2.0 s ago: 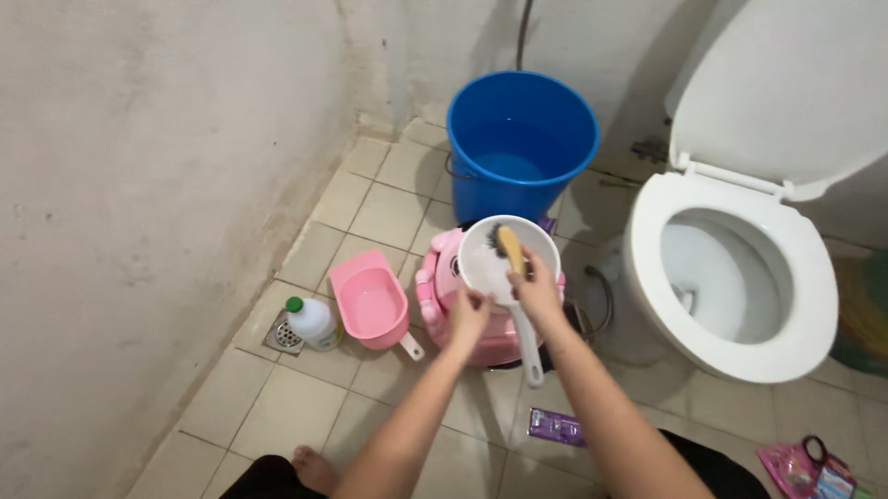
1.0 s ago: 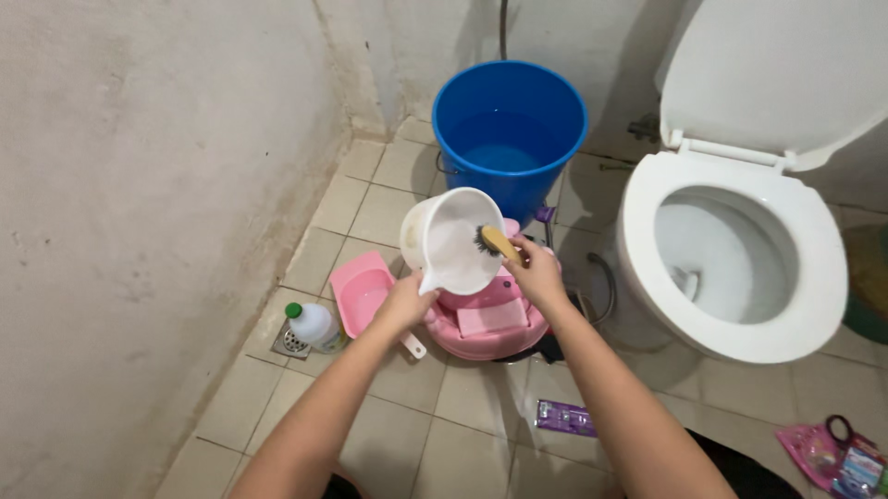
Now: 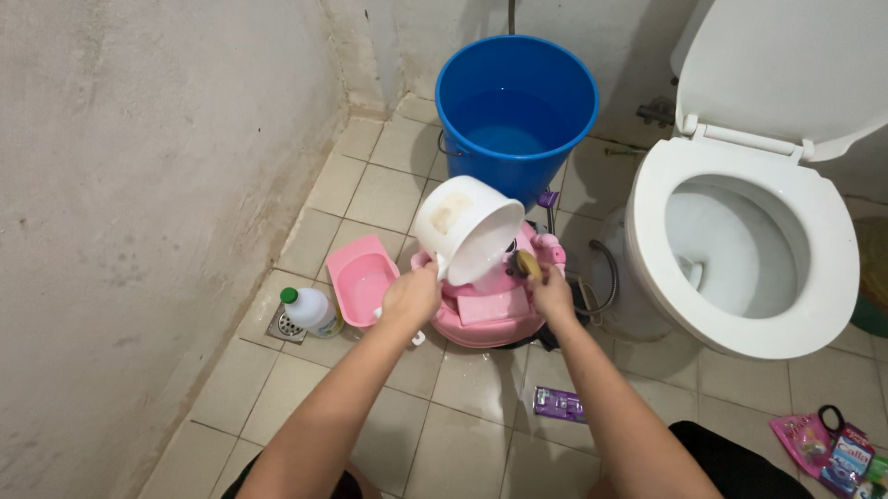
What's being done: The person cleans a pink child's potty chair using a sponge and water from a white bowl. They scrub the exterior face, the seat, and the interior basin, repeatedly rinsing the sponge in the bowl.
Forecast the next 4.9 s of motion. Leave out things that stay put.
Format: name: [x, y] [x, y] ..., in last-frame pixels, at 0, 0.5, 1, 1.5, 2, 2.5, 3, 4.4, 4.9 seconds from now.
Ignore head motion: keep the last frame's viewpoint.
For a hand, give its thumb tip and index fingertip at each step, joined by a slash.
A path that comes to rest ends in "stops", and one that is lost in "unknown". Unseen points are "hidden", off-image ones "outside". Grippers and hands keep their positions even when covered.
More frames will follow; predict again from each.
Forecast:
white plastic water dipper: [469, 229] [490, 214] [468, 200] [388, 184] [395, 196] [405, 203] [402, 203] [396, 207] [396, 207]
yellow scrub brush with dark bristles: [526, 265] [513, 266] [519, 260] [509, 256] [502, 235] [487, 242] [511, 236] [477, 309] [503, 303]
left hand: [435, 283]/[433, 277] [439, 270]/[444, 265] [435, 266]/[432, 237] [389, 240]/[381, 232] [409, 234]/[401, 236] [415, 238]/[406, 230] [420, 249]/[394, 236] [436, 305]/[442, 272] [452, 342]/[454, 288]
right hand: [530, 277]/[539, 265] [516, 282]/[526, 264] [524, 274]/[535, 260] [516, 263]/[522, 257] [504, 247]/[513, 231] [493, 252]/[498, 240] [514, 248]/[523, 236] [492, 315]/[485, 305] [517, 309]/[514, 299]

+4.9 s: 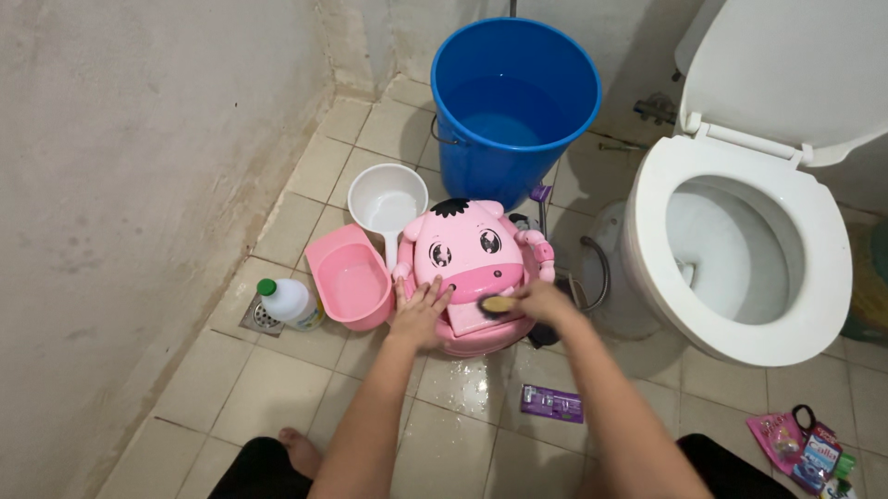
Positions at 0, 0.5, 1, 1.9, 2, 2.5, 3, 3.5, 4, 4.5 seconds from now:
yellow scrub brush with dark bristles: [498, 305] [511, 310] [478, 316] [498, 304] [489, 307] [513, 302] [461, 321] [488, 316] [503, 298] [457, 314]
right hand: [513, 312]/[510, 301] [508, 311]/[527, 314] [488, 318]/[492, 314] [508, 305]/[510, 299] [499, 308]/[502, 302] [516, 302]/[532, 299] [465, 326]/[474, 317] [499, 312]/[508, 312] [508, 297]/[514, 291] [464, 312]/[471, 305]

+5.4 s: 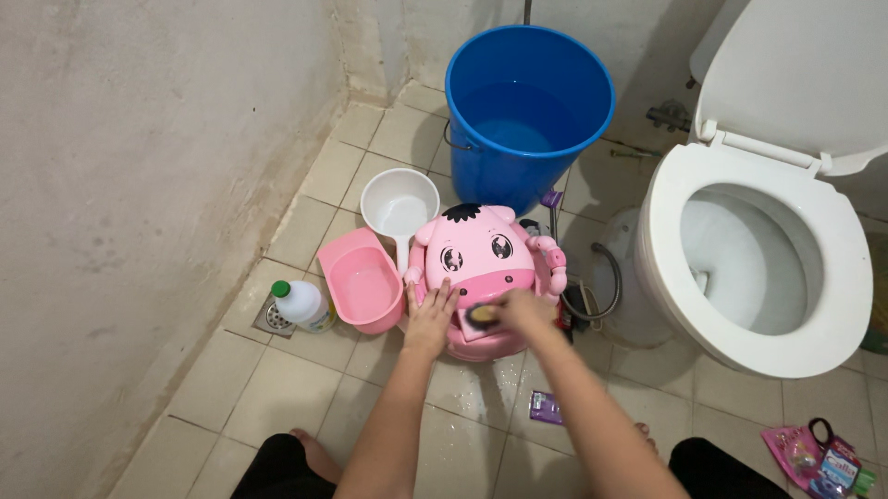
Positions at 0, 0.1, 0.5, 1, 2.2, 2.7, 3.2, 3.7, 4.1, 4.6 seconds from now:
yellow scrub brush with dark bristles: [483, 315] [505, 309] [464, 319] [517, 308] [465, 316] [509, 307] [458, 310] [453, 313] [475, 321] [538, 302]
left hand: [447, 344]/[455, 287] [447, 345]/[454, 287] [445, 343]/[454, 286] [446, 344]/[455, 285] [445, 341]/[453, 285] [445, 346]/[453, 287] [441, 332]/[445, 286] [441, 318]/[447, 287] [441, 335]/[448, 288] [461, 346]/[453, 283]
right hand: [489, 312]/[496, 306] [512, 307]/[520, 301] [468, 317]/[476, 310] [522, 305]/[530, 300] [472, 315]/[473, 308] [516, 304]/[522, 299] [456, 317]/[461, 319] [459, 319]/[461, 322] [476, 315]/[484, 311] [547, 306]/[542, 298]

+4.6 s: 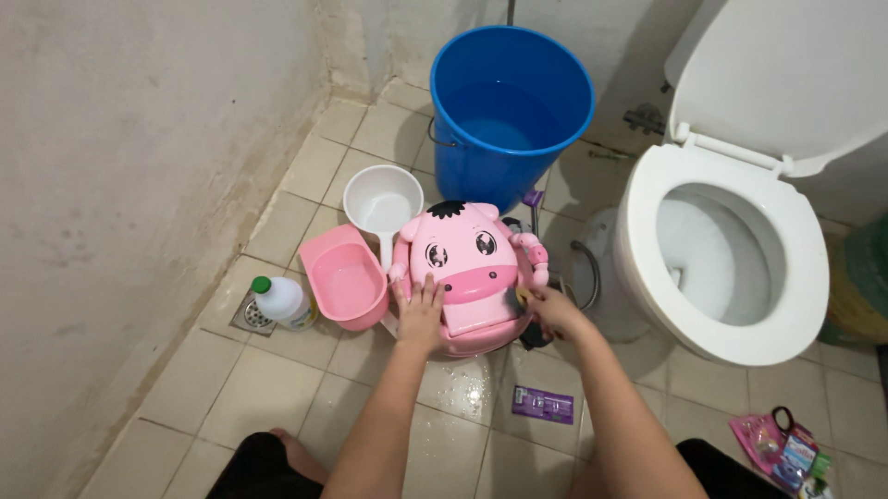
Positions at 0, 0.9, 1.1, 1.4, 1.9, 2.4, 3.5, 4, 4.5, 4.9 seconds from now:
yellow scrub brush with dark bristles: [523, 297] [511, 290] [510, 300] [511, 291] [510, 300] [488, 314] [487, 311] [495, 311] [509, 313] [454, 325]
left hand: [448, 341]/[440, 279] [466, 344]/[445, 276] [465, 342]/[446, 275] [466, 344]/[446, 276] [466, 344]/[447, 276] [464, 347]/[445, 277] [462, 346]/[447, 275] [463, 347]/[446, 275] [448, 342]/[447, 276] [441, 321]/[447, 276]
right hand: [532, 300]/[527, 294] [517, 287]/[517, 287] [515, 290]/[517, 297] [519, 287]/[519, 284] [513, 292]/[513, 290] [500, 314]/[499, 307] [498, 312]/[499, 303] [504, 312]/[506, 304] [507, 304]/[521, 302] [453, 321]/[468, 317]

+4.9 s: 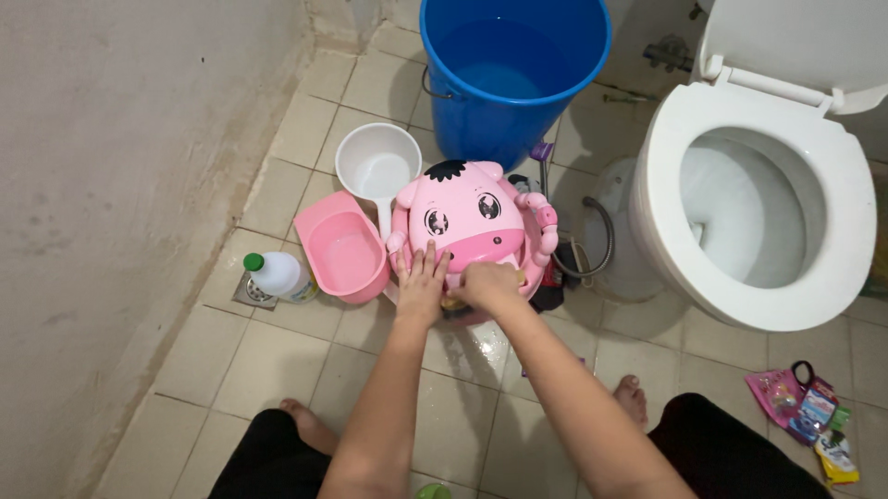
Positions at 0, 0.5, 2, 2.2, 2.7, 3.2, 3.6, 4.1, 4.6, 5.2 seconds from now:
yellow scrub brush with dark bristles: [454, 302] [485, 288] [471, 276] [470, 276] [513, 244] [509, 217] [510, 218] [515, 212] [479, 229] [474, 195]
left hand: [441, 296]/[446, 248] [445, 316]/[446, 251] [446, 315]/[447, 250] [446, 315]/[447, 249] [483, 272]/[464, 240] [484, 285]/[467, 242] [489, 284]/[467, 240] stops
right hand: [452, 298]/[469, 292] [483, 279]/[499, 279] [478, 281]/[484, 270] [475, 280]/[482, 268] [521, 253]/[523, 242] [514, 221]/[518, 214] [514, 217]/[521, 211] [519, 213]/[524, 208] [484, 234]/[487, 224] [476, 200]/[481, 192]

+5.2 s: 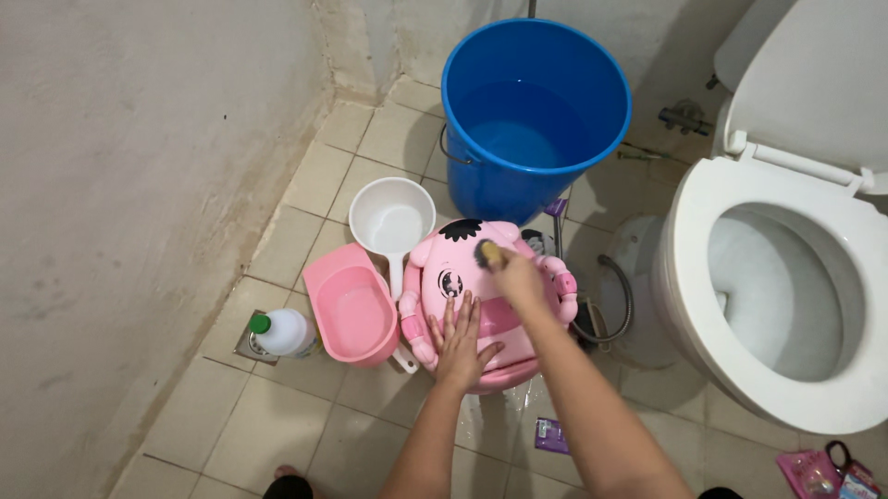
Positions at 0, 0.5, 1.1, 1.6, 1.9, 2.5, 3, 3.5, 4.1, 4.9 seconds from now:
yellow scrub brush with dark bristles: [490, 255] [511, 265] [488, 247] [509, 235] [505, 226] [500, 224] [513, 235] [482, 255] [489, 232] [483, 239]
right hand: [492, 261]/[496, 252] [514, 269]/[520, 264] [490, 248]/[495, 243] [510, 234]/[519, 233] [505, 232]/[513, 225] [500, 233]/[506, 220] [514, 243]/[521, 233] [488, 264]/[492, 249] [490, 235]/[497, 229] [483, 242]/[491, 239]

